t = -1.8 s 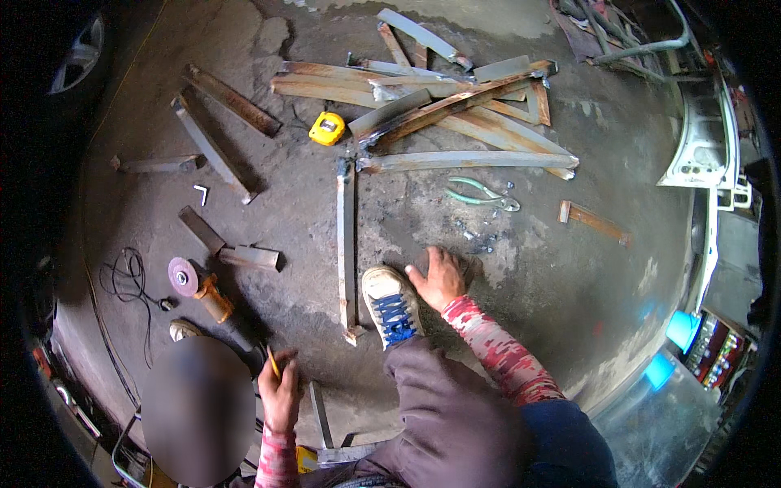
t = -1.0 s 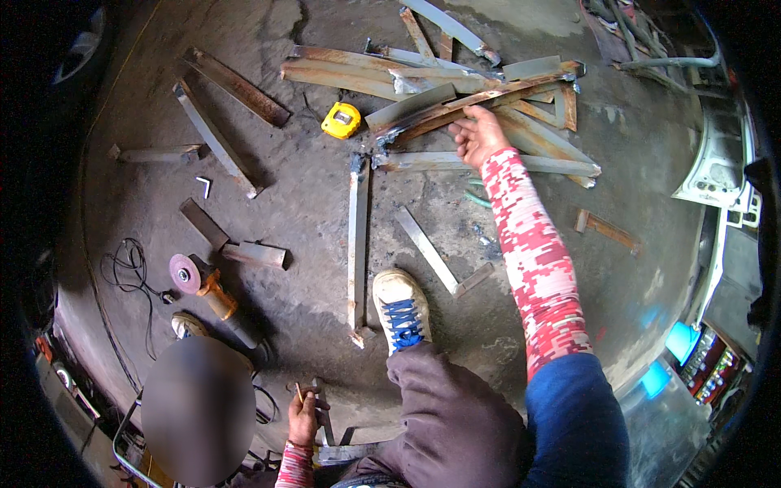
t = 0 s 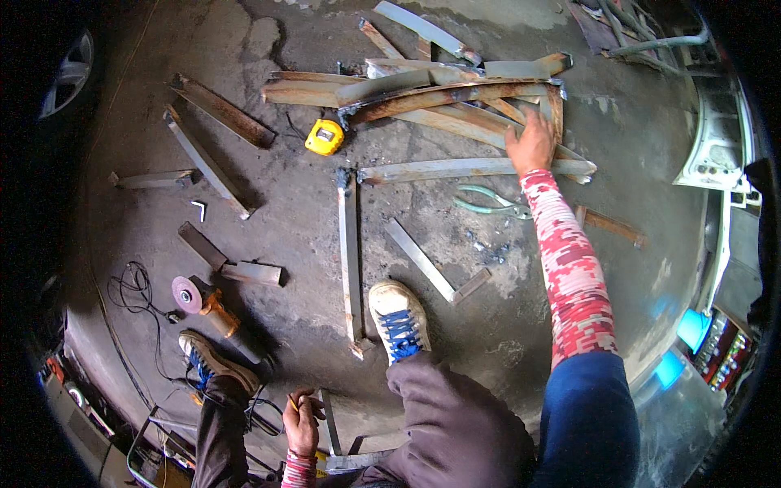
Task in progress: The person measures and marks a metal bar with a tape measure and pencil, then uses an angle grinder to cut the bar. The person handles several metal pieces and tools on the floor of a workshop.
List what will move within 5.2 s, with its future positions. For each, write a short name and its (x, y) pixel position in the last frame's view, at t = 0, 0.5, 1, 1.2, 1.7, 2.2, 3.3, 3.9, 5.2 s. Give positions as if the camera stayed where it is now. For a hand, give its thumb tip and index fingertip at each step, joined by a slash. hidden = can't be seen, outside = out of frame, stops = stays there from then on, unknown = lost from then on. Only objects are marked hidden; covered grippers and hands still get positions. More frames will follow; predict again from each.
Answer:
yellow pencil: (293, 401) (305, 394) (311, 376) (303, 371) (281, 355) (276, 353) (296, 343) (323, 309) (309, 244)
short grey angle bar with weld marks: (417, 70) (417, 70) (417, 70) (417, 75) (436, 64) (428, 76) (373, 242) (390, 255) (385, 256)
left hand: (303, 397)/(311, 391) (313, 390)/(319, 391) (318, 376)/(323, 374) (313, 371)/(320, 372) (292, 350)/(301, 349) (287, 347)/(296, 345) (306, 339)/(310, 342) (327, 311)/(322, 310) (306, 257)/(300, 253)
right hand: (511, 124)/(525, 107) (486, 70)/(490, 55) (406, 66)/(402, 52) (440, 79)/(432, 66) (460, 64)/(454, 30) (456, 92)/(445, 68) (394, 260)/(384, 229) (446, 258)/(452, 248) (443, 268)/(445, 243)

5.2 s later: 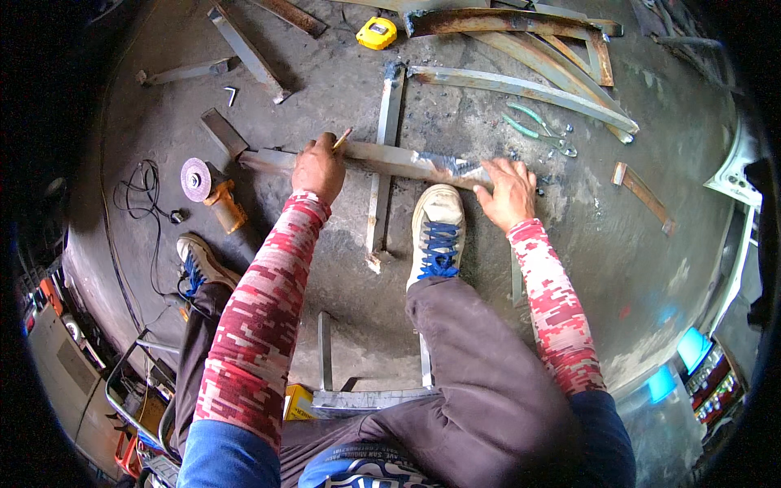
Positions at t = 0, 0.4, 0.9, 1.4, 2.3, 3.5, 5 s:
yellow pencil: (342, 139) (331, 182) (310, 220) (340, 272) (332, 248) (304, 266) (296, 308)
steel try square: (516, 278) (516, 278) (513, 251) (517, 261) (347, 223) (312, 216) (287, 254)
short grey angle bar with weld marks: (421, 166) (413, 196) (427, 199) (427, 199) (427, 199) (427, 199) (370, 172)
left hand: (336, 152)/(329, 148) (333, 182)/(329, 180) (321, 220)/(323, 227) (352, 272)/(356, 274) (356, 254)/(373, 253) (324, 265)/(337, 260) (311, 300)/(319, 294)
right hand: (481, 188)/(486, 162) (480, 215)/(485, 194) (505, 269)/(523, 266) (517, 277)/(528, 275) (386, 204)/(368, 184) (360, 156)/(360, 143) (369, 184)/(378, 163)

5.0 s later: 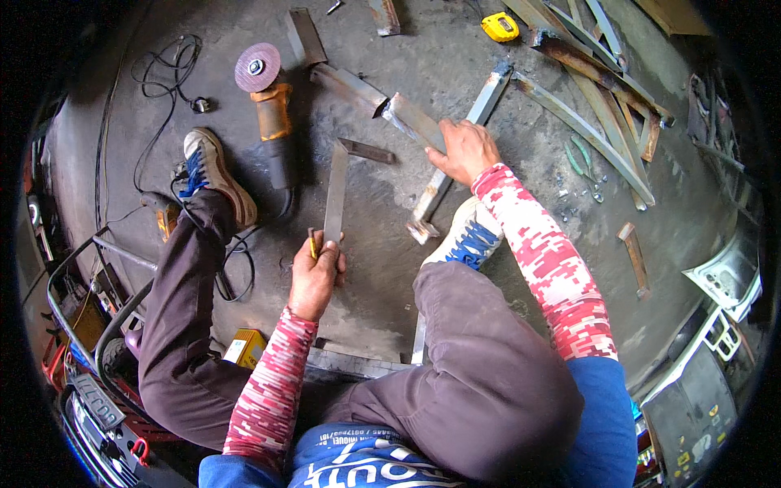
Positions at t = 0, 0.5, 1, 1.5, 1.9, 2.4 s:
yellow pencil: (312, 245) (351, 251) (299, 272) (253, 299) (303, 270) (350, 201)
steel try square: (337, 183) (384, 201) (318, 192) (273, 189) (335, 180) (391, 160)
short grey angle bar with weld marks: (437, 139) (454, 145) (435, 154) (449, 165) stops
left hand: (333, 242)/(342, 238) (366, 254)/(372, 255) (321, 260)/(331, 258) (288, 283)/(303, 273) (333, 266)/(349, 261) (371, 207)/(379, 212)
right hand: (432, 150)/(448, 134) (450, 157)/(466, 141) (432, 167)/(446, 146) (483, 172)/(494, 165) (527, 107)/(538, 84) (423, 125)/(423, 121)

